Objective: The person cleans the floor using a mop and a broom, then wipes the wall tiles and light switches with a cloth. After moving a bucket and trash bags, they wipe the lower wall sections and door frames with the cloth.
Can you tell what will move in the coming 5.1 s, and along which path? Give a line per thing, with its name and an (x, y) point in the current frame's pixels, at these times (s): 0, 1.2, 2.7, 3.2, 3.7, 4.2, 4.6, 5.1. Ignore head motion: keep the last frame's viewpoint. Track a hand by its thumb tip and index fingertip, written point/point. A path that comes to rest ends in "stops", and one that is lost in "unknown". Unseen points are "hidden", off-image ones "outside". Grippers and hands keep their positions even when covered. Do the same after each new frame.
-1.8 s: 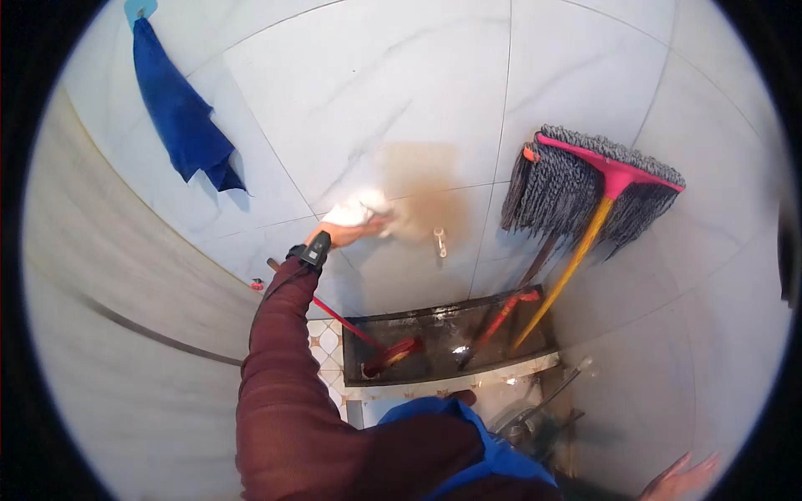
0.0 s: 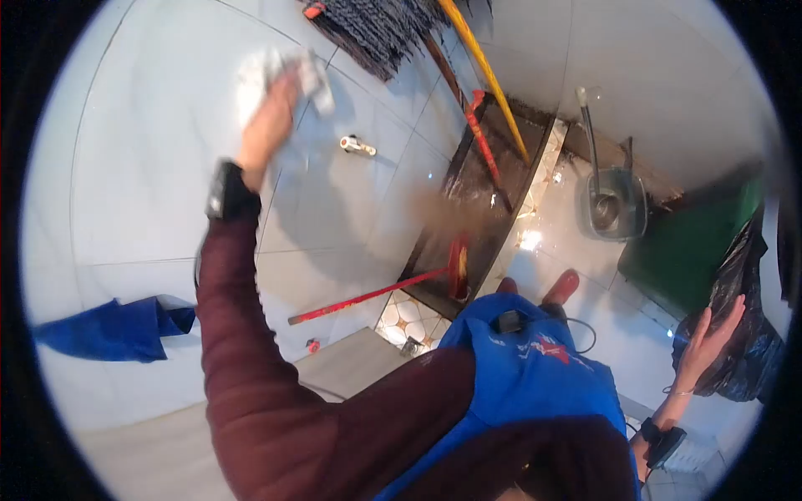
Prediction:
white cleaning cloth: (278, 78) (253, 371) hidden hidden hidden hidden hidden hidden
left hand: (290, 102)/(301, 79) (258, 361)/(252, 369) (51, 235)/(38, 214) unknown
right hand: (714, 307)/(740, 294) (579, 219)/(596, 154) unknown

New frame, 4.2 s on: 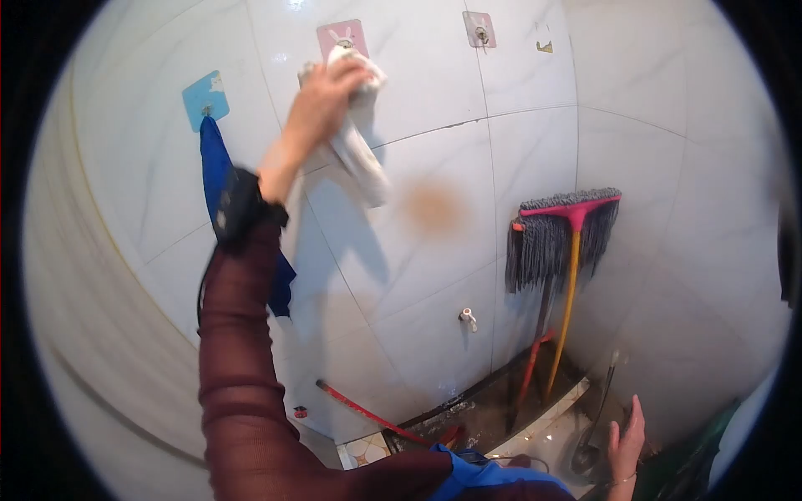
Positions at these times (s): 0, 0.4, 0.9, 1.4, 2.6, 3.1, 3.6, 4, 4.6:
white cleaning cloth: (353, 125) (326, 24) (332, 95) (318, 53) (157, 68) outside (506, 89) (518, 47) (530, 15)
left hand: (341, 90)/(366, 74) outside (353, 73)/(335, 52) (325, 17)/(317, 19) (186, 14)/(149, 56) outside (515, 108)/(519, 97) (525, 43)/(524, 30) (545, 0)/outside
right hand: (617, 427)/(636, 398) (647, 378)/(661, 350) (630, 331)/(635, 303) (629, 340)/(634, 314) (657, 330)/(664, 306) (688, 321)/(698, 297) (734, 214)/(745, 198) (725, 205)/(739, 193) (723, 204)/(739, 191)

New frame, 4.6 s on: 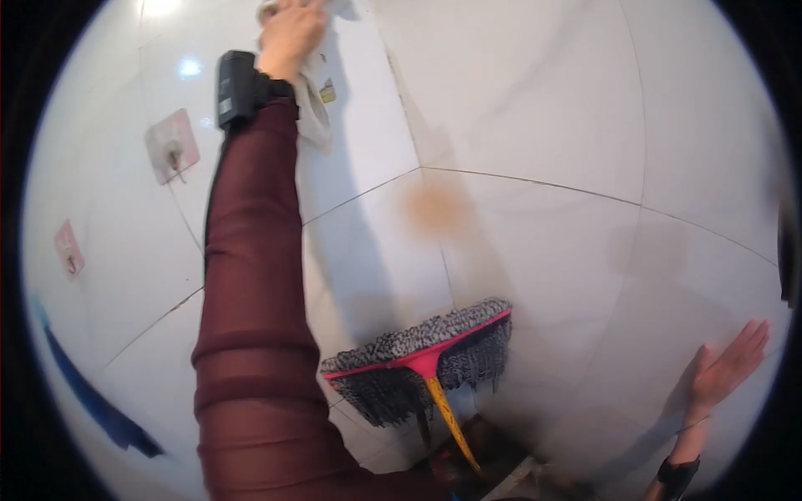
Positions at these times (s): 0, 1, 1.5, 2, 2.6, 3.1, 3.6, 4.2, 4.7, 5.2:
white cleaning cloth: (298, 50) (384, 59) (280, 269) (113, 399) (262, 478) outside outside hidden hidden hidden
left hand: (316, 12)/outside (379, 36)/(377, 12) (276, 290)/(282, 266) (129, 405)/(110, 397) (274, 486)/(277, 483) outside outside unknown

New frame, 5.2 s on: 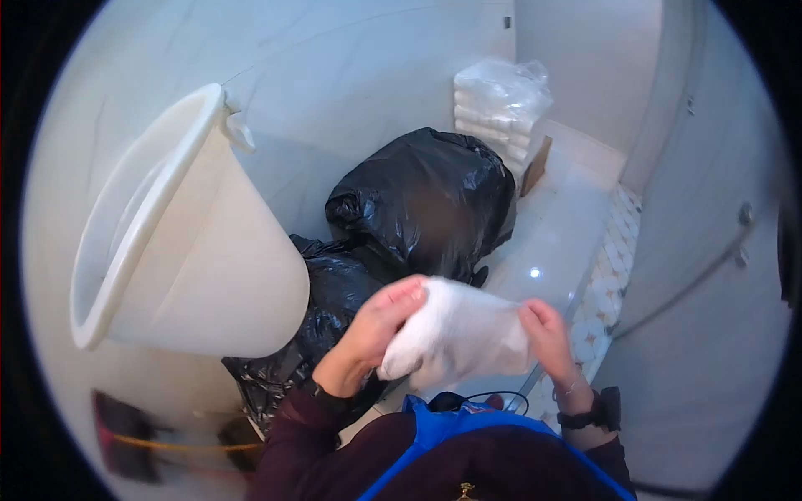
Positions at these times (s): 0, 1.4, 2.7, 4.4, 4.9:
white cleaning cloth: (457, 332) (238, 131) (296, 103) (368, 46) (412, 76)
left hand: (421, 288)/(440, 285) (227, 131)/(214, 122) (293, 109)/(301, 98) (370, 53)/(369, 41) (415, 79)/(418, 72)
right hand: (521, 311)/(513, 312) (479, 142)/(482, 133) (467, 154)/(474, 146) (574, 85)/(576, 81) (528, 86)/(530, 77)

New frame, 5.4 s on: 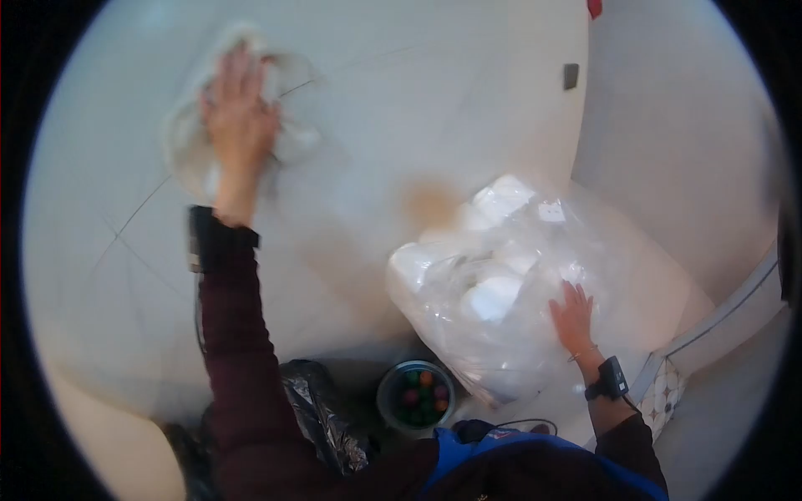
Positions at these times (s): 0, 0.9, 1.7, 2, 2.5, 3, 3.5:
white cleaning cloth: (236, 113) (430, 197) (352, 267) (272, 225) (372, 70) (492, 65) (551, 153)
left hand: (268, 106)/(267, 62) (464, 187)/(470, 174) (370, 261)/(378, 243) (271, 228)/(280, 204) (384, 37)/(367, 3) (502, 51)/(489, 25) (562, 157)/(566, 149)
right hand: (552, 304)/(566, 283) (649, 334)/(655, 317) (710, 292)/(712, 276) (725, 296)/(725, 283) (744, 303)/(742, 297) (756, 278)/(754, 275) (716, 181)/(713, 179)

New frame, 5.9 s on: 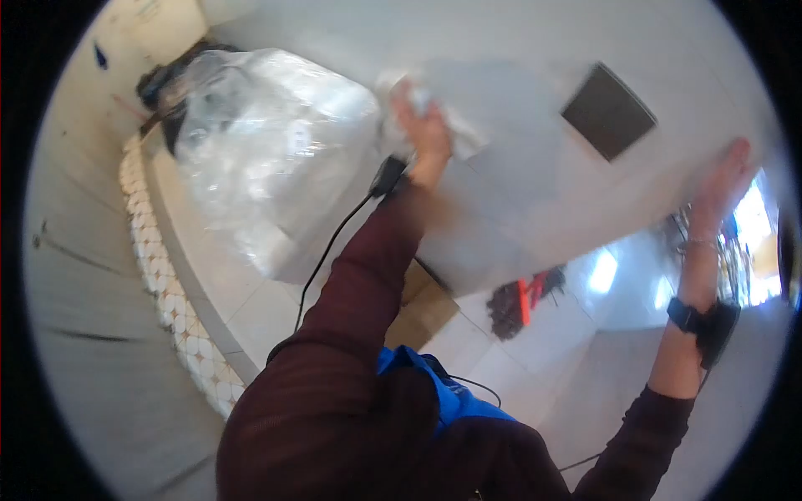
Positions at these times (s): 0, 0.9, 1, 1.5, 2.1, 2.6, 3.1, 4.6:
white cleaning cloth: (429, 113) (479, 247) (470, 256) (459, 55) outside hidden (551, 252) (407, 11)
left hand: (437, 105)/(411, 88) (507, 252)/(493, 236) (493, 246)/(481, 237) (488, 31)/outside outside unknown
right hand: (737, 147)/(746, 140) (724, 162)/(743, 153) (727, 164)/(746, 154) (716, 171)/(737, 158) (739, 166)/(754, 157) (663, 337)/(690, 317) (609, 449)/(631, 440) (650, 317)/(657, 292)

